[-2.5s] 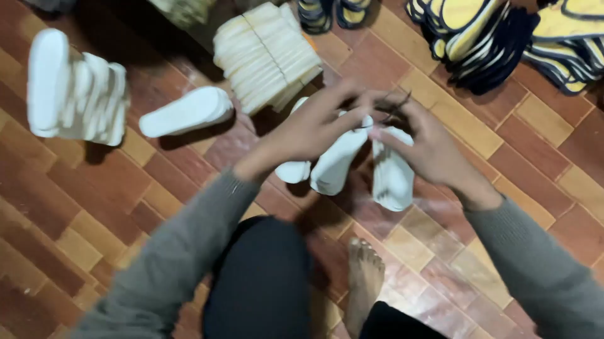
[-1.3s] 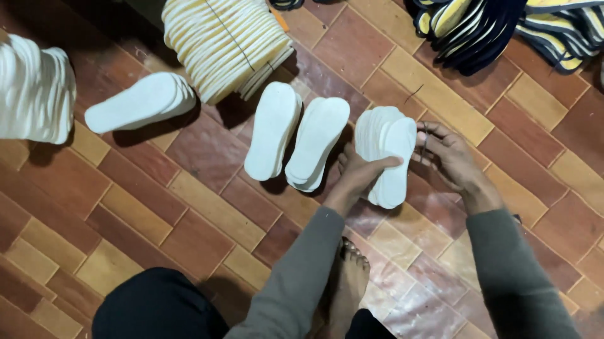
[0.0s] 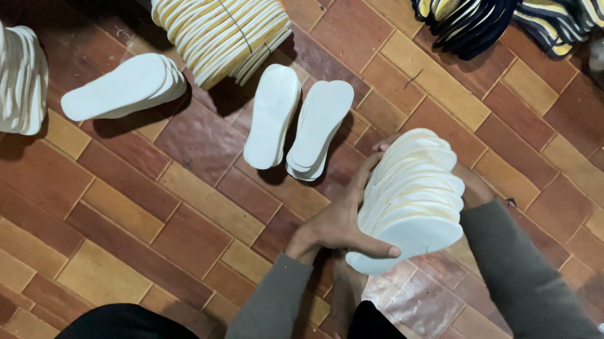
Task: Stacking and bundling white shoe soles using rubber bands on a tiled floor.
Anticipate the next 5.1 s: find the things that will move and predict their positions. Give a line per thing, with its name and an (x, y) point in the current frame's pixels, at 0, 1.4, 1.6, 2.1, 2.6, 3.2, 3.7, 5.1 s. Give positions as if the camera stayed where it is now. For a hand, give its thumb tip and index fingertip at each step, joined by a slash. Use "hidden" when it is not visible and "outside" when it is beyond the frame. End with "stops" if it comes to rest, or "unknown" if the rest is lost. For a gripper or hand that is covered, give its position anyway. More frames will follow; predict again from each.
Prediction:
stack of white shoe soles: (411, 202) (427, 163) (424, 158) (425, 150) (433, 175) (426, 172) (414, 165) (406, 132)
black rubber band: hidden (417, 148) (405, 152) (408, 146) (431, 158) (428, 158) (417, 160) (404, 124)
left hand: (394, 261)/(389, 156) (447, 198)/(383, 125) (448, 182)/(384, 118) (444, 167)/(404, 113) (382, 149)/(392, 129) (389, 159)/(392, 152) (387, 166)/(374, 173) (294, 128)/(272, 124)
right hand: (395, 127)/(404, 144) (458, 186)/(458, 176) (436, 182)/(437, 183) (446, 177)/(444, 165) (465, 164)/(429, 146) (457, 175)/(417, 145) (447, 166)/(408, 130) (289, 117)/(300, 119)

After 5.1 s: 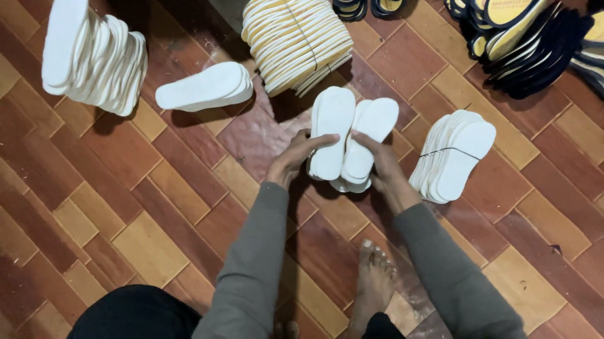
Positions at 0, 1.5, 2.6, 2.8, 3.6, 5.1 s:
stack of white shoe soles: (368, 141) (363, 143) (358, 149) (360, 143) (371, 147) (377, 181)
stack of white shoe soles: (330, 134) (296, 156) (293, 154) (297, 150) (304, 155) (298, 161)
left hand: (347, 136)/(323, 133) (320, 176)/(273, 143) (315, 177)/(268, 143) (318, 174)/(271, 142) (318, 175)/(273, 141) (389, 180)/(361, 152)
right hand: (344, 126)/(350, 131) (338, 167)/(374, 124) (339, 176)/(378, 131) (344, 172)/(380, 124) (350, 189)/(393, 130) (373, 167)/(368, 157)

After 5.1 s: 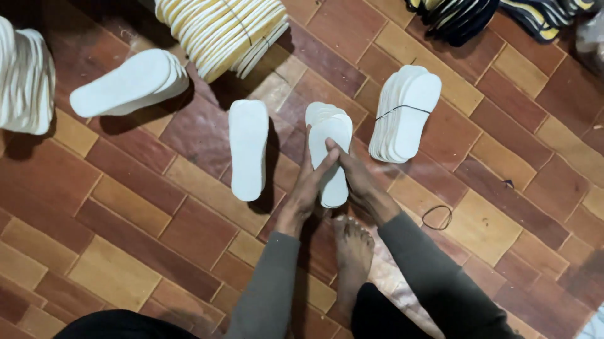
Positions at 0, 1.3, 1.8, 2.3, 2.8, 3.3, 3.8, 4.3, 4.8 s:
stack of white shoe soles: (329, 151) (306, 182) (295, 195) (310, 218) (327, 194) (321, 166) (284, 127) (307, 129) (378, 103)
black rubber band: (436, 218) (411, 220) (402, 199) (389, 170) (370, 128) (343, 137) (301, 144) (324, 146) (360, 142)
left hand: (339, 148)/(309, 125) (320, 187)/(334, 161) (315, 199)/(324, 161) (343, 246)/(340, 180) (357, 227)/(338, 157) (368, 191)/(317, 138) (343, 134)/(287, 120) (344, 130)/(305, 108) (351, 160)/(321, 102)
right hand: (321, 137)/(317, 128) (413, 214)/(412, 209) (348, 143)/(344, 128) (347, 135)/(336, 122) (394, 112)/(393, 133) (391, 150)/(386, 145) (337, 172)/(333, 163) (336, 161)/(341, 119) (367, 158)/(371, 112)

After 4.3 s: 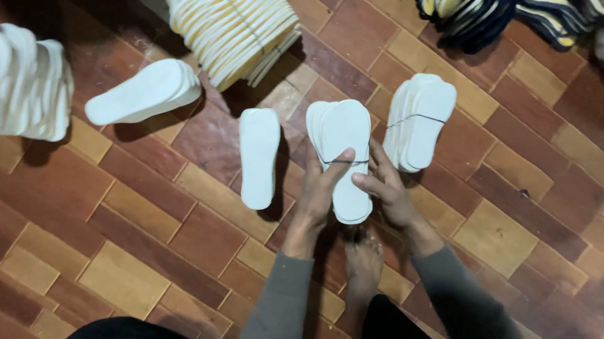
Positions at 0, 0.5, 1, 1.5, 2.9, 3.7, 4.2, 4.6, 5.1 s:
stack of white shoe soles: (342, 158) (415, 137) (542, 132) (492, 128) (455, 161) stops
stack of white shoe soles: (260, 157) (260, 157) (260, 157) (260, 157) (268, 155) (236, 165) (187, 145) (161, 132) (187, 182)
black rubber band: (345, 162) (375, 161) (480, 172) (478, 122) (474, 116) stops
black rubber band: hidden (435, 202) (435, 202) (435, 202) (302, 145) hidden hidden hidden (182, 63)
left hand: (365, 147)/(323, 121) (372, 177)/(341, 116) (500, 178)/(443, 103) (401, 179)/(394, 165) (271, 154)/(245, 158) (236, 191)/(218, 119) (185, 160)/(171, 89) (151, 154)/(156, 94) (210, 215)/(174, 130)
right hand: (354, 175)/(359, 132) (387, 172)/(390, 125) (492, 178)/(484, 132) (507, 126)/(501, 130) (320, 138)/(320, 137) (260, 64)/(251, 58) (199, 39)/(196, 46) (201, 28)/(208, 51) (219, 12)/(223, 50)

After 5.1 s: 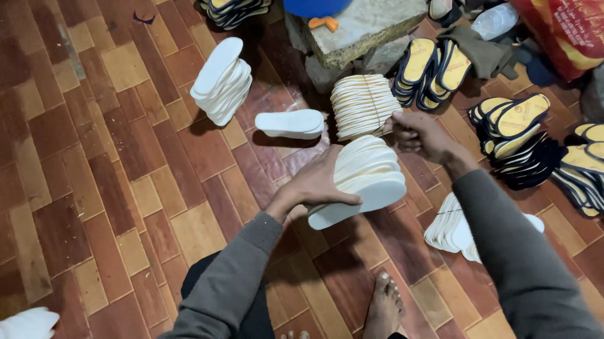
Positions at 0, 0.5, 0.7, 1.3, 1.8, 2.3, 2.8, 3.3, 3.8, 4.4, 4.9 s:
stack of white shoe soles: (363, 181) (361, 162) (353, 150) (343, 146) (348, 140) (378, 152) (424, 194) (419, 187) (405, 173) stops
black rubber band: (379, 129) (367, 118) (354, 118) (330, 133) (349, 127) (381, 141) (424, 184) (421, 183) (416, 178) (410, 173) (410, 173)
black rubber band: hidden hidden hidden hidden hidden hidden (200, 150) (200, 150) (200, 150) (203, 151) (241, 134)
left hand: (364, 203)/(347, 155) (363, 180)/(330, 137) (364, 164)/(320, 133) (350, 141)/(310, 130) (351, 134)/(322, 121) (387, 141)/(365, 142) (429, 187)/(411, 179) (321, 172)/(316, 173) (203, 161)/(207, 164) (207, 167)/(209, 160) (239, 143)/(238, 133)
right hand: (396, 113)/(385, 129) (398, 133)/(401, 138) (380, 142)/(382, 137) (359, 142)/(355, 136) (388, 134)/(399, 116) (398, 156)/(395, 161) (433, 195)/(446, 192) (383, 179)/(390, 158) (253, 162)/(252, 158) (225, 162)/(224, 154) (238, 134)/(242, 138)

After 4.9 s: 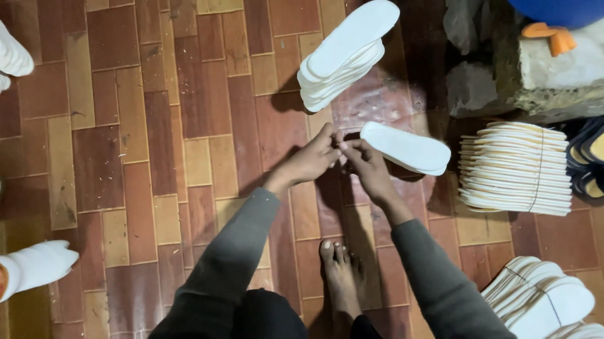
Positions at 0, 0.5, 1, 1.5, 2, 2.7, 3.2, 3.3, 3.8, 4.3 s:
short stack of white shoe soles: (406, 149) (406, 149) (403, 163) (399, 178) (388, 177) (382, 203) (369, 164) (372, 168) (432, 222) (486, 273)
black rubber band: (343, 143) (431, 162) (429, 177) (437, 178) (431, 171) (420, 157) (372, 167) (379, 166) (426, 232) (481, 272)
left hand: (336, 154)/(341, 141) (408, 134)/(406, 114) (407, 169)/(387, 138) (399, 196)/(395, 169) (377, 202)/(387, 171) (365, 226)/(363, 175) (363, 171)/(348, 139) (365, 175)/(356, 146) (433, 218)/(418, 181) (430, 244)/(422, 226)
right hand: (342, 145)/(340, 146) (448, 158)/(443, 149) (437, 172)/(438, 161) (454, 176)/(453, 167) (394, 162)/(392, 160) (439, 156)/(423, 165) (405, 186)/(397, 180) (415, 174)/(412, 169) (425, 230)/(437, 214) (484, 266)/(525, 279)

